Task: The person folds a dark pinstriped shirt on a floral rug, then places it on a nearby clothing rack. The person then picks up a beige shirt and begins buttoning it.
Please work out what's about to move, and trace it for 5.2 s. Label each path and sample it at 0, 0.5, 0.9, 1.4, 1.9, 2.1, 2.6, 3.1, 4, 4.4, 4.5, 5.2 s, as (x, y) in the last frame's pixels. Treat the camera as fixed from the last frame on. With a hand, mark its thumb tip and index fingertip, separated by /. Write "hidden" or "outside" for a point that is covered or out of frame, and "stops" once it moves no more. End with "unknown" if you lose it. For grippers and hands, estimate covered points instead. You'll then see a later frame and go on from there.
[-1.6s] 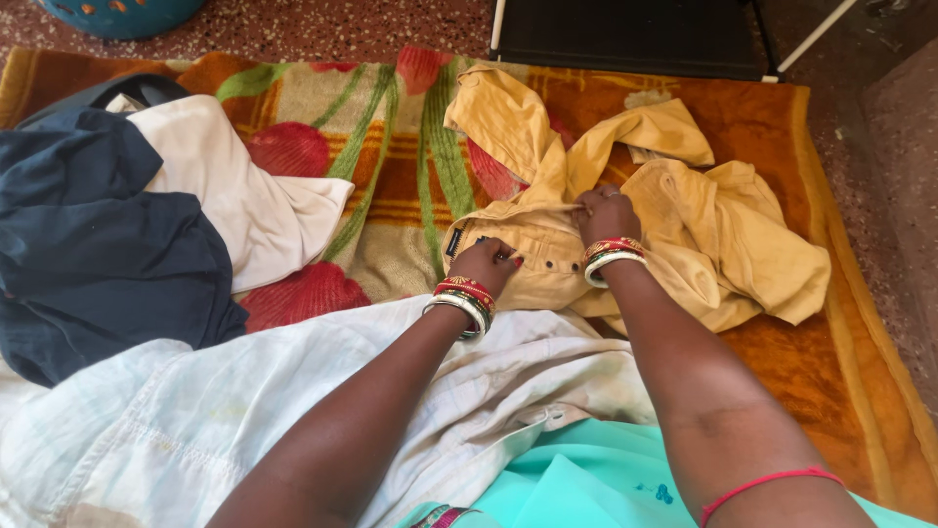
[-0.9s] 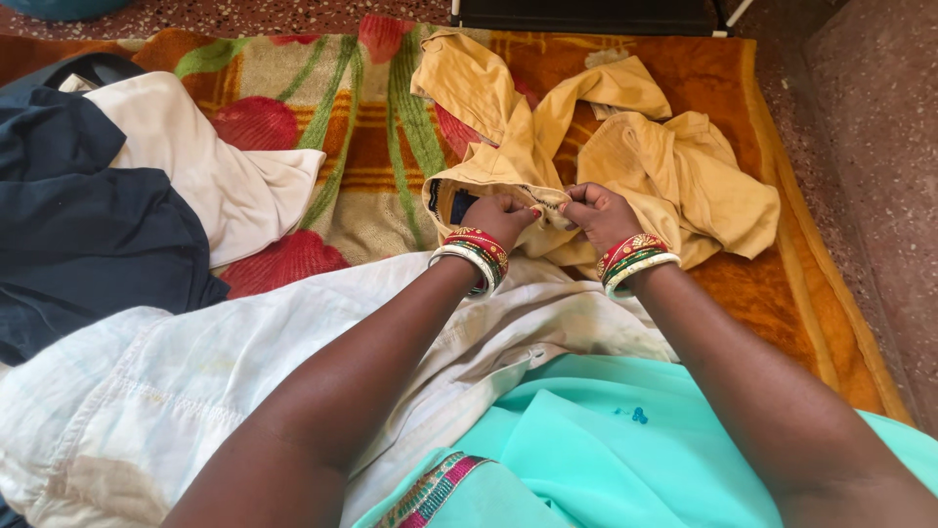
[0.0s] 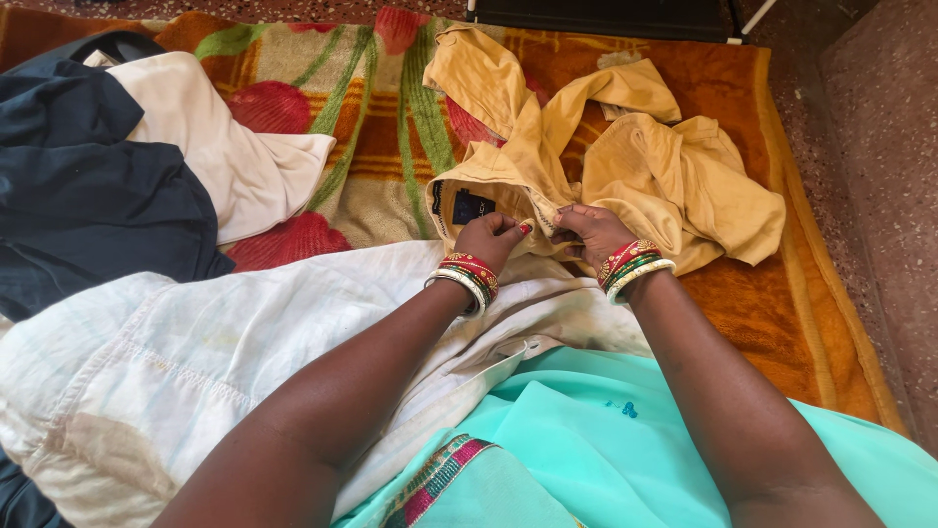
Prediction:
left hand: (527, 228)/(518, 232) (527, 227)/(519, 231) (528, 231)/(520, 233) (526, 232)/(519, 238) (529, 226)/(522, 234) (530, 223)/(523, 231) (529, 220)/(522, 214) (524, 226)/(526, 214) (513, 212)/(512, 207) (525, 225)/(509, 205) (525, 228)/(507, 206) (521, 222)/(513, 223)
right hand: (558, 217)/(554, 221) (558, 219)/(551, 222) (544, 224)/(541, 230) (548, 225)/(546, 231) (539, 225)/(542, 223) (538, 225)/(546, 218) (536, 229)/(548, 212) (540, 228)/(542, 215) (532, 216)/(531, 219) (533, 225)/(536, 220) (530, 228)/(534, 220) (539, 224)/(539, 221)

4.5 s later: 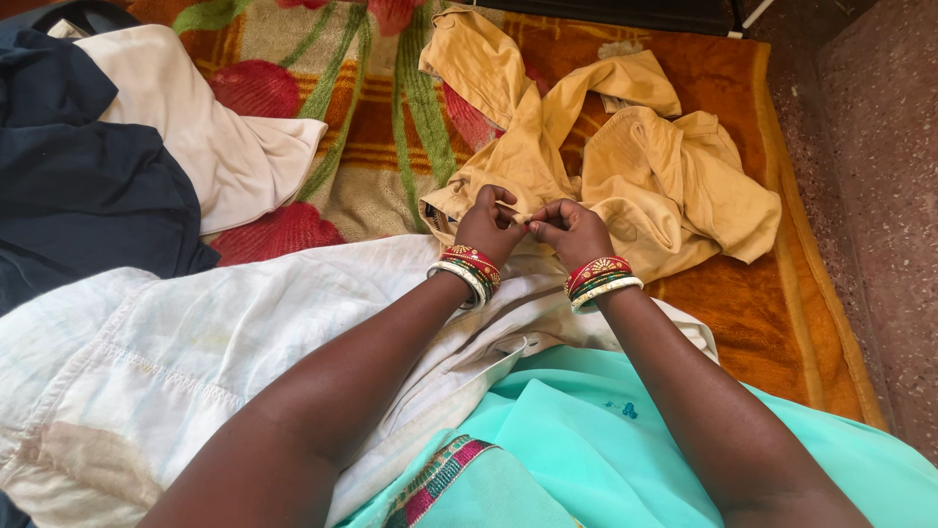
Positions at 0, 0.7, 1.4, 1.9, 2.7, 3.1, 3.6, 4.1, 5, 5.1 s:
left hand: (527, 226)/(509, 203) (523, 220)/(514, 220) (497, 192)/(496, 199) (534, 229)/(511, 226) (507, 210)/(504, 205) (518, 218)/(516, 221) (515, 213)/(510, 209) stops
right hand: (532, 226)/(536, 218) (540, 222)/(540, 219) (545, 224)/(548, 211) (547, 207)/(552, 205) (535, 211)/(539, 206) (536, 209)/(540, 208) (533, 211)/(537, 209) (532, 213)/(539, 213) (538, 214)/(534, 219) (534, 220)/(532, 219)

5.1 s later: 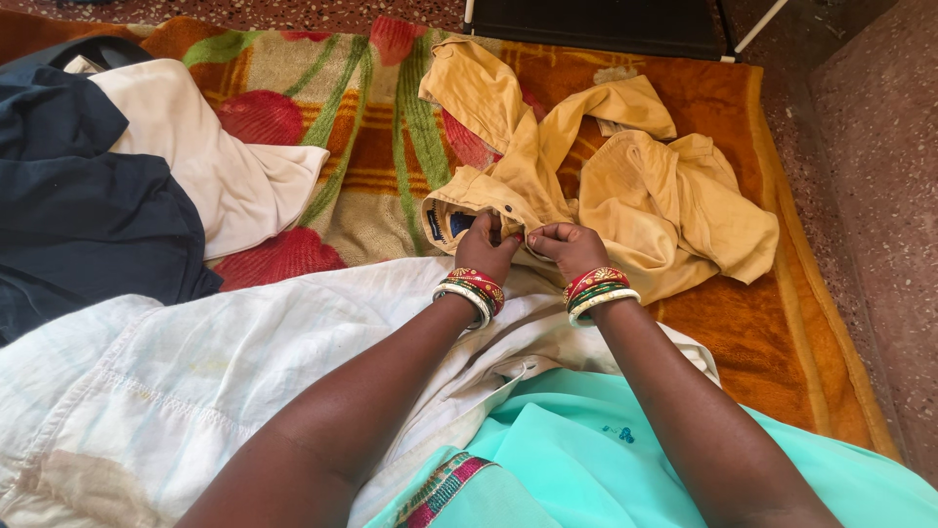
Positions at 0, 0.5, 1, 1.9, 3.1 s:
left hand: (518, 237)/(508, 227) (517, 238)/(491, 217) (510, 234)/(496, 210) (519, 238)/(496, 213) (520, 236)/(493, 203)

